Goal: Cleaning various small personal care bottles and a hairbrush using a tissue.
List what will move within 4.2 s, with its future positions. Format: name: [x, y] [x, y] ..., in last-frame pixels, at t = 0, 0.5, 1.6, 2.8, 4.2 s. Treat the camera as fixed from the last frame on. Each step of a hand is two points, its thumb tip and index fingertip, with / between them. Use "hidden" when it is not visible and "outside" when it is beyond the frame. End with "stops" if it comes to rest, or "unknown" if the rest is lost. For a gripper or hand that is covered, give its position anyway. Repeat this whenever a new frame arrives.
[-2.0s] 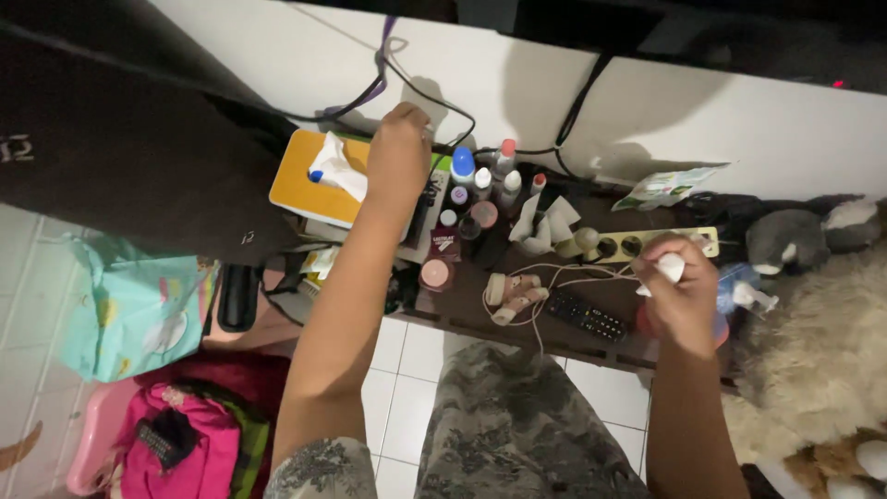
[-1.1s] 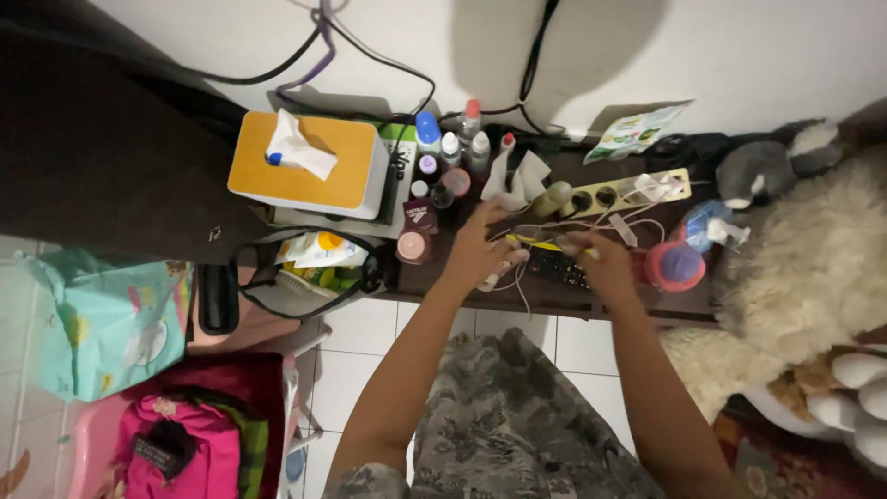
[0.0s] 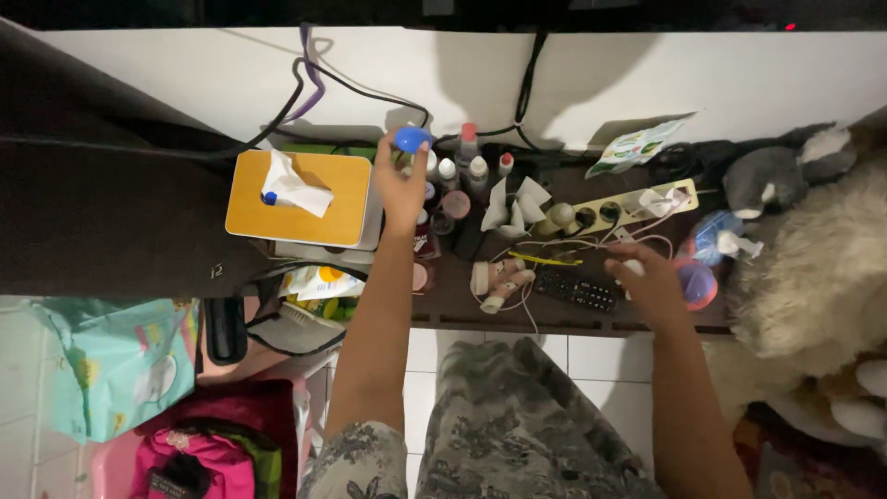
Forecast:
white bottle with green label: [428, 162] [428, 162] [406, 155] [528, 269] [513, 233]
crumpled white tissue: [632, 269] [624, 265] [606, 245] [542, 236] [519, 215]
small bottle with blue cap: [410, 140] [483, 163] [476, 180] stops
left hand: [425, 145]/[408, 130] [485, 175]/[480, 147] [431, 153]/[392, 118] [511, 219]/[532, 165] [485, 181]/[531, 185]
right hand: [607, 268]/[609, 255] [598, 260]/[600, 246] [608, 241]/[622, 228] [559, 259]/[565, 249] [546, 260]/[522, 226]

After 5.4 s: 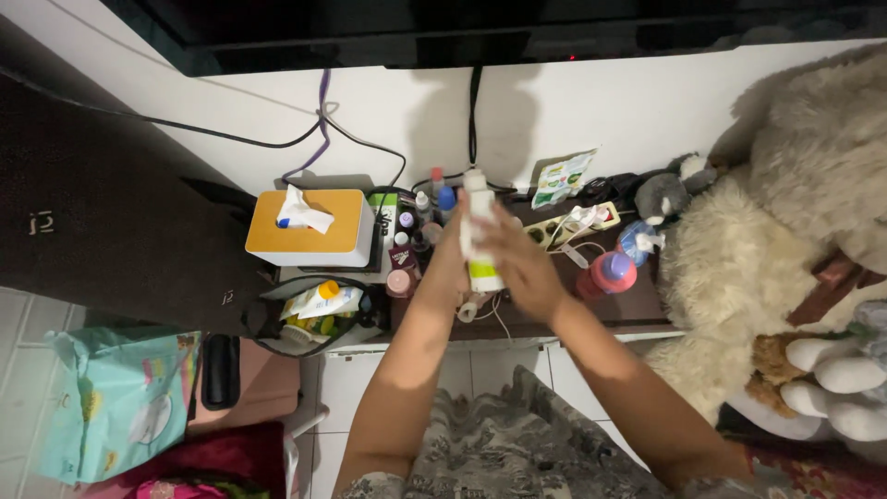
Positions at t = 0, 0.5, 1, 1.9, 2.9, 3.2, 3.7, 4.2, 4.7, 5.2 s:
white bottle with green label: [480, 233] [488, 248] [492, 251] [507, 249] [500, 244] [479, 224] [470, 230] [452, 229] [453, 227] [467, 241]
crumpled white tissue: [477, 229] [489, 185] [481, 196] [530, 206] [492, 211] [477, 288] [467, 293] [456, 282] [453, 260] [512, 222]
left hand: [456, 196]/[493, 205] [465, 204]/[507, 219] [475, 208]/[500, 202] [486, 209]/[505, 199] [473, 204]/[504, 199] [451, 194]/[491, 202] [438, 195]/[480, 208] [414, 195]/[464, 200] [424, 212]/[461, 208] [434, 218]/[470, 214]
right hand: [502, 257]/[477, 243] [512, 201]/[500, 195] [509, 221]/[490, 206] [535, 223]/[530, 214] [538, 226]/[505, 203] [504, 293]/[480, 286] [501, 294]/[474, 287] [502, 284]/[460, 272] [472, 287]/[466, 274] [526, 241]/[529, 228]

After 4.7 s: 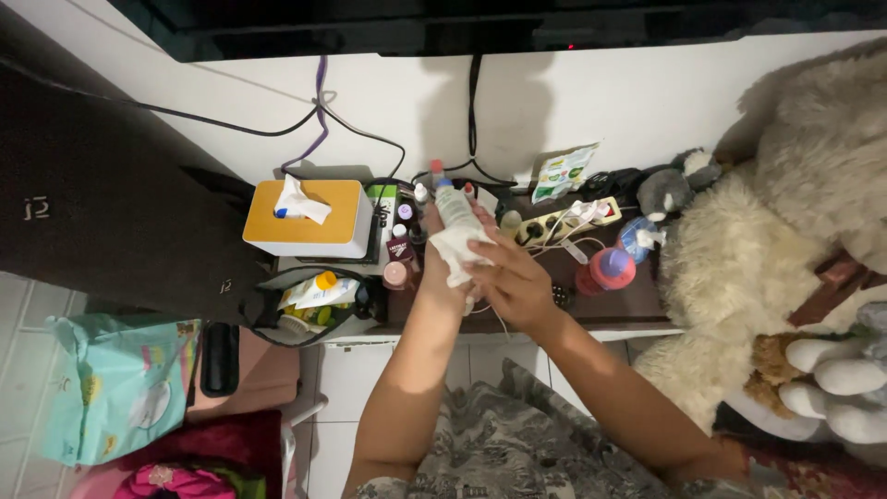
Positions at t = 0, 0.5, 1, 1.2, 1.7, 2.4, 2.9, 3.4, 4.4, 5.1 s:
white bottle with green label: [456, 218] [470, 233] [453, 224] [461, 233] [457, 222] [449, 227] [447, 218] [466, 222] [470, 224] [499, 286]
crumpled white tissue: [456, 251] [517, 213] [470, 243] [483, 252] [450, 257] [500, 265] [469, 244] [501, 280] [467, 248] [485, 234]
left hand: [427, 202]/[465, 199] [437, 208]/[474, 205] [423, 215]/[459, 204] [423, 209]/[456, 204] [425, 210]/[463, 199] [406, 197]/[447, 197] [420, 209]/[455, 192] [424, 201]/[470, 186] [440, 213]/[482, 214] [476, 240]/[501, 230]
right hand: [475, 279]/[469, 265] [531, 234]/[533, 220] [496, 269]/[470, 254] [508, 259]/[492, 240] [482, 278]/[467, 265] [513, 274]/[502, 259] [491, 267]/[481, 247] [509, 281]/[510, 246] [478, 281]/[461, 245] [493, 260]/[478, 245]

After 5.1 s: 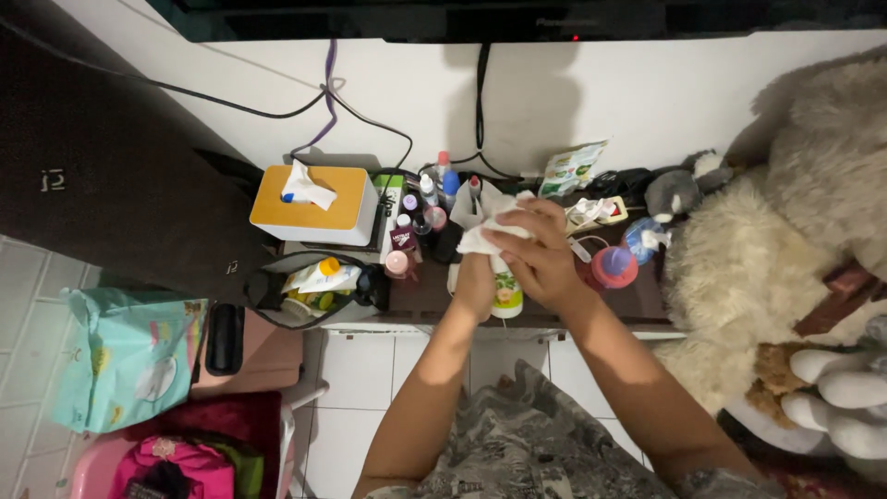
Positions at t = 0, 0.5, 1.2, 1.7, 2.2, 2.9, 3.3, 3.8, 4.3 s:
white bottle with green label: [504, 280] [509, 287] [511, 268] [516, 298] [518, 278] [520, 281] [511, 287] [491, 278] [441, 304]
crumpled white tissue: [492, 226] [558, 221] [520, 244] [634, 197] [527, 250] [548, 220] [510, 248] [521, 291] [496, 297]
left hand: [483, 233]/[509, 224] [483, 251]/[527, 251] [518, 260]/[502, 236] [492, 251]/[538, 276] [515, 258]/[508, 242] [499, 249]/[522, 256] [492, 259]/[504, 248] [470, 253]/[494, 251] [447, 290]/[448, 276]
right hand: [499, 253]/[485, 237] [563, 222]/[557, 219] [529, 244]/[535, 215] [647, 195]/[642, 191] [545, 246]/[529, 225] [561, 235]/[565, 211] [532, 261]/[523, 250] [529, 290]/[527, 277] [502, 300]/[506, 278]

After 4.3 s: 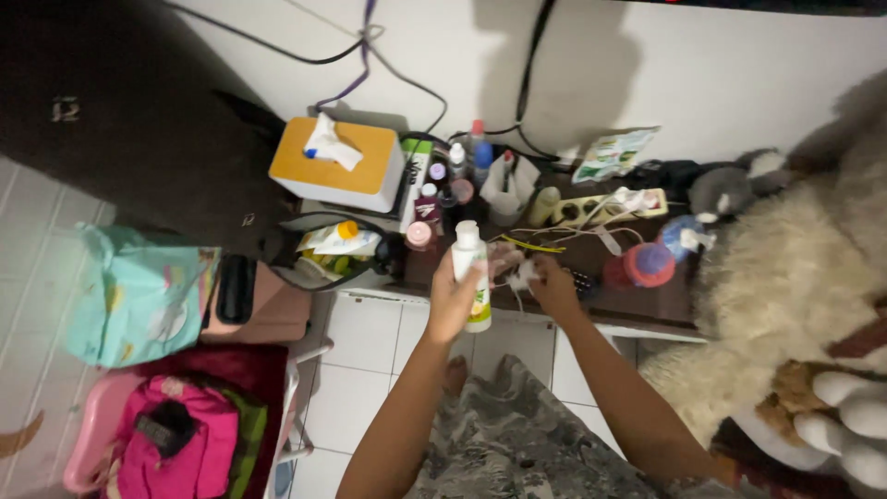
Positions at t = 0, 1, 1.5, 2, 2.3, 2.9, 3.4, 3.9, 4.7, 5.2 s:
white bottle with green label: [471, 276] [327, 209] [327, 156] [389, 212] [459, 220] [516, 242] [506, 259] [502, 232] [518, 228] [517, 211]
large white tissue sheet: [331, 143] [250, 147] [208, 130] [328, 157] [456, 209] [574, 264] [571, 280] [597, 222] [563, 216] [552, 229]
left hand: [480, 262]/[483, 248] [336, 188]/[325, 181] [337, 139]/[334, 131] [394, 196]/[393, 175] [472, 208]/[475, 182] [535, 248]/[541, 223] [524, 270]/[535, 243] [494, 209]/[516, 206] [503, 193]/[529, 181] [497, 190]/[526, 191]
right hand: [529, 280]/[536, 258] [347, 185]/[339, 164] [355, 153]/[334, 131] [411, 200]/[395, 174] [486, 234]/[472, 188] [556, 267]/[541, 256] [556, 253]/[550, 237] [617, 202]/[617, 185] [517, 239]/[506, 213] [507, 257]/[488, 228]

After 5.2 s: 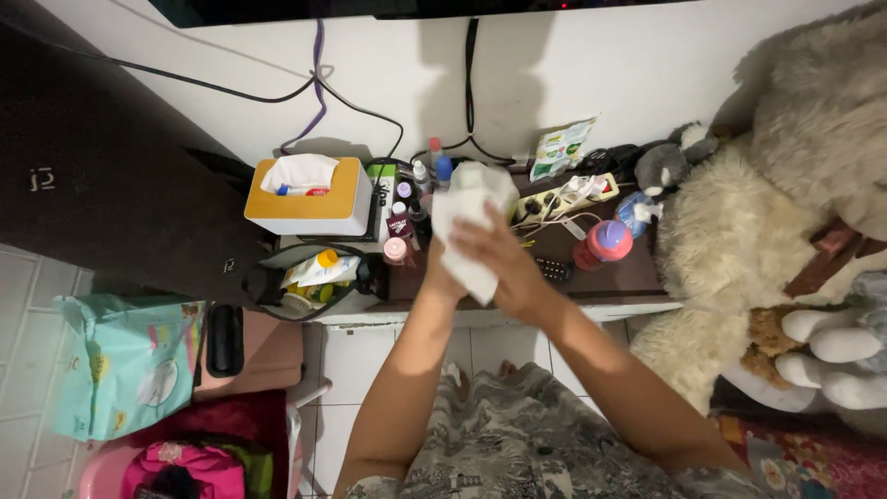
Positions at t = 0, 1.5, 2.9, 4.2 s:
white bottle with green label: [474, 222] [499, 240] [502, 235] [466, 208]
large white tissue sheet: [470, 229] [495, 189] [525, 206] [548, 223]
left hand: [450, 206]/[478, 202] [486, 220]/[496, 195] [520, 244]/[495, 207] [428, 193]/[462, 178]
right hand: [470, 267]/[445, 243] [508, 227]/[487, 179] [521, 194]/[515, 183] [550, 232]/[542, 210]

